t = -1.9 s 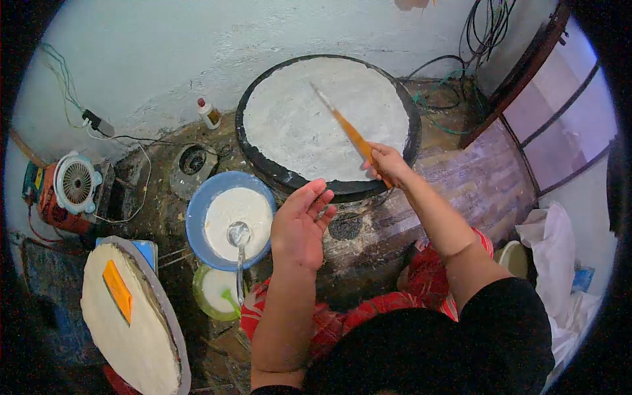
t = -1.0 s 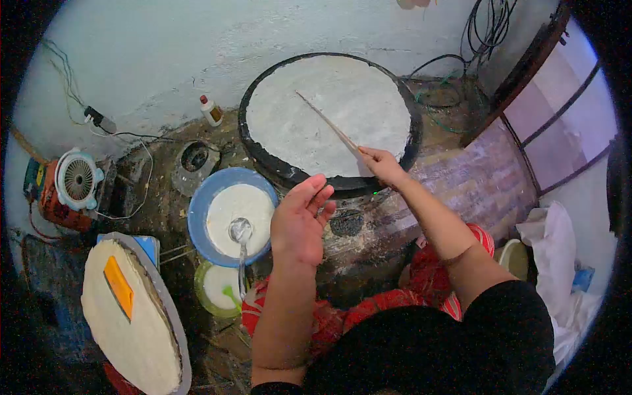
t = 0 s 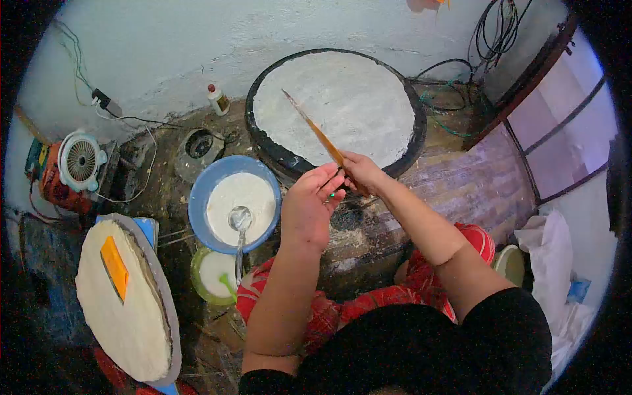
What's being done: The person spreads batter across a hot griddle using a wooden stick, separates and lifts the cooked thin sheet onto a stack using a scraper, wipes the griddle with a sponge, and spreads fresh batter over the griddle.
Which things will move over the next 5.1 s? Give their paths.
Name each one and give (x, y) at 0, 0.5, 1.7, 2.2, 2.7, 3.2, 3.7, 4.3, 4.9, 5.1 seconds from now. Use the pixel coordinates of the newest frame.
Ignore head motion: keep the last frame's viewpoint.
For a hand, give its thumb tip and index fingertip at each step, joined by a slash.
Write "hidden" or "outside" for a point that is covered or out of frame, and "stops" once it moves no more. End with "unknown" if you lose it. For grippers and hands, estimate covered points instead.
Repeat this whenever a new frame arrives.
wooden spreading stick: (320, 136) (312, 119) (351, 167) (347, 134) (350, 129) (334, 148) (287, 162) (263, 203) stops
left hand: (322, 172)/(331, 165) (316, 173)/(324, 166) (317, 176)/(328, 171) (311, 176)/(323, 170) (314, 176)/(324, 170) (315, 177)/(326, 170) (321, 180)/(332, 173) (299, 174)/(312, 168) (127, 235)/(123, 229) (123, 268)/(124, 268)
right hand: (344, 161)/(337, 154) (331, 149)/(332, 144) (376, 198)/(369, 187) (366, 164)/(363, 155) (375, 163)/(373, 151) (360, 186)/(354, 167) (339, 207)/(337, 195) (308, 246)/(303, 236) (364, 278)/(360, 272) (360, 278)/(356, 272)

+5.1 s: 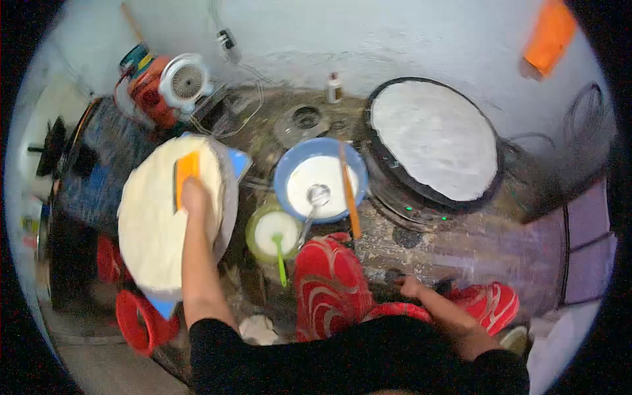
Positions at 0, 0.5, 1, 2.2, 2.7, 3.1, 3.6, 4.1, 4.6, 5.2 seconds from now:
orange scraper: (186, 178) (192, 148) (388, 230) (493, 112) (473, 128) (449, 146) (400, 179) (496, 153) (481, 200) (421, 184)
thin round pancake sheet: (433, 139) (433, 139) (433, 139) (433, 139) (433, 139) (433, 138) (433, 137) (433, 137) (440, 134) (450, 130)
left hand: (197, 182)/(197, 183) (180, 169)/(180, 164) (363, 239)/(382, 215) (381, 204)/(370, 189) unknown
right hand: (398, 289)/(396, 283) (394, 266)/(397, 255) (405, 241)/(405, 226) (499, 114)/(505, 112) unknown

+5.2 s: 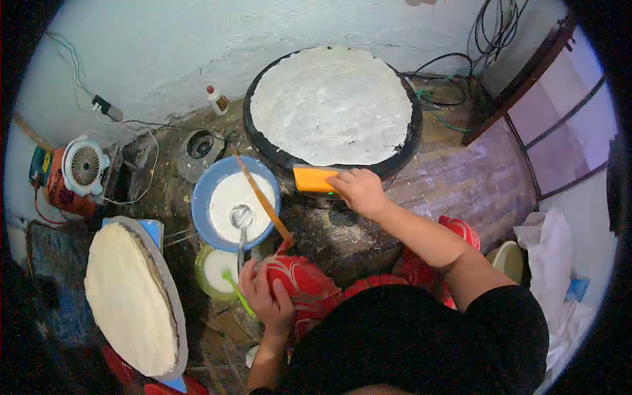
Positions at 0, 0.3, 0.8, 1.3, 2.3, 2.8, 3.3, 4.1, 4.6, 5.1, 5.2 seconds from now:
orange scraper: (319, 180) (277, 124) (317, 157) (313, 153) (338, 132) (348, 118) (358, 212) (357, 154) (256, 101) (171, 303) (196, 306)
thin round pancake sheet: (331, 106) (326, 102) (324, 100) (332, 97) (346, 89) (358, 72) (336, 119) (236, 110) (179, 172) (85, 322) (105, 329)
left hand: (278, 281)/(266, 265) (288, 273)/(275, 256) (271, 189)/(262, 166) (299, 122)/(299, 121) (316, 89)/(317, 87) (314, 64)/(319, 59) (280, 185)/(290, 168) (166, 81)/(165, 76) (98, 178)/(97, 178) unknown
right hand: (344, 191)/(334, 181) (296, 134)/(293, 129) (340, 169)/(335, 159) (330, 168)/(324, 156) (309, 121)/(310, 119) (365, 133)/(365, 129) (383, 226)/(373, 208) (359, 100)/(374, 60) (224, 47)/(233, 42) (112, 262)/(92, 267) (152, 280)/(132, 282)

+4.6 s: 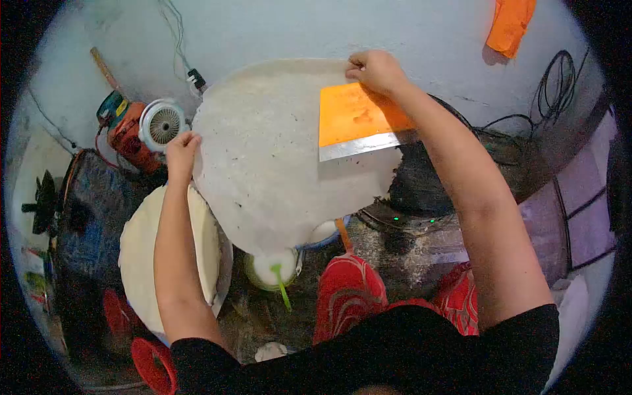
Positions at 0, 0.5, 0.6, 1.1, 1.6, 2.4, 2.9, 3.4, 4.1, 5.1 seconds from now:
orange scraper: (363, 120) (161, 289) (214, 294) (292, 241) (366, 201) (181, 238) (166, 230) (196, 286) stops
thin round pancake sheet: (281, 158) (137, 248) (146, 266) (167, 265) (164, 267) (164, 267) (164, 267) (164, 267) (193, 290) (169, 269)
round tray with pancake stack: (173, 262) (173, 262) (173, 262) (173, 262) (173, 262) (173, 262) (173, 262) (176, 263) (206, 287) (177, 272)
left hand: (198, 136)/(195, 136) (89, 303)/(80, 291) (134, 328)/(123, 321) (149, 322)/(148, 315) (176, 298)/(161, 290) (196, 252)/(198, 250) (186, 242)/(187, 239) (222, 255)/(223, 249) (254, 348)/(251, 338) (249, 321)/(245, 314)
right hand: (352, 69)/(358, 67) (217, 202)/(194, 198) (231, 237)/(210, 232) (307, 182)/(298, 157) (381, 172)/(375, 183) (267, 248)/(269, 234) (383, 241)/(379, 238) (397, 261)/(393, 259) (385, 271)/(382, 271) (383, 281)/(381, 282)

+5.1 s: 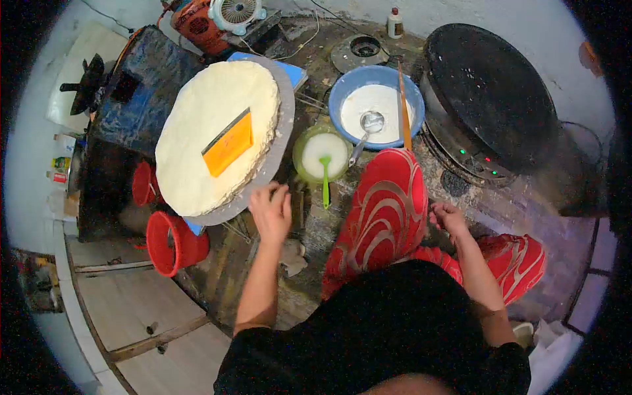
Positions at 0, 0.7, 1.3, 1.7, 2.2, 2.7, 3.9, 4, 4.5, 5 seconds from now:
steel wool sponge: (455, 183) (455, 183) (455, 183) (455, 183) (455, 183) (455, 183) (465, 180) (483, 177) (511, 117) (493, 65)
left hand: (289, 198)/(287, 188) (292, 153)/(287, 151) (379, 362)/(382, 364) (438, 365)/(442, 369) (388, 220)/(376, 175) (391, 220)/(380, 156) (404, 217)/(399, 160) unknown
right hand: (438, 205)/(434, 207) (432, 210)/(432, 207) (429, 214)/(429, 211) (433, 220)/(433, 217) (434, 221)/(434, 218) (458, 209)/(459, 206) (472, 186)/(474, 183) (491, 171)/(492, 169) (514, 126)/(520, 118) (493, 73)/(492, 65)

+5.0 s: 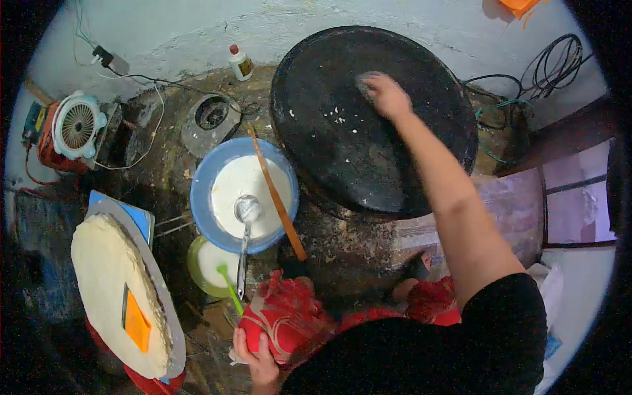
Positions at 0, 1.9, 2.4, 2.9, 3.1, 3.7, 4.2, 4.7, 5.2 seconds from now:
steel wool sponge: (368, 86) hidden hidden hidden (463, 87) (452, 165) (411, 90) (463, 120) (299, 46)

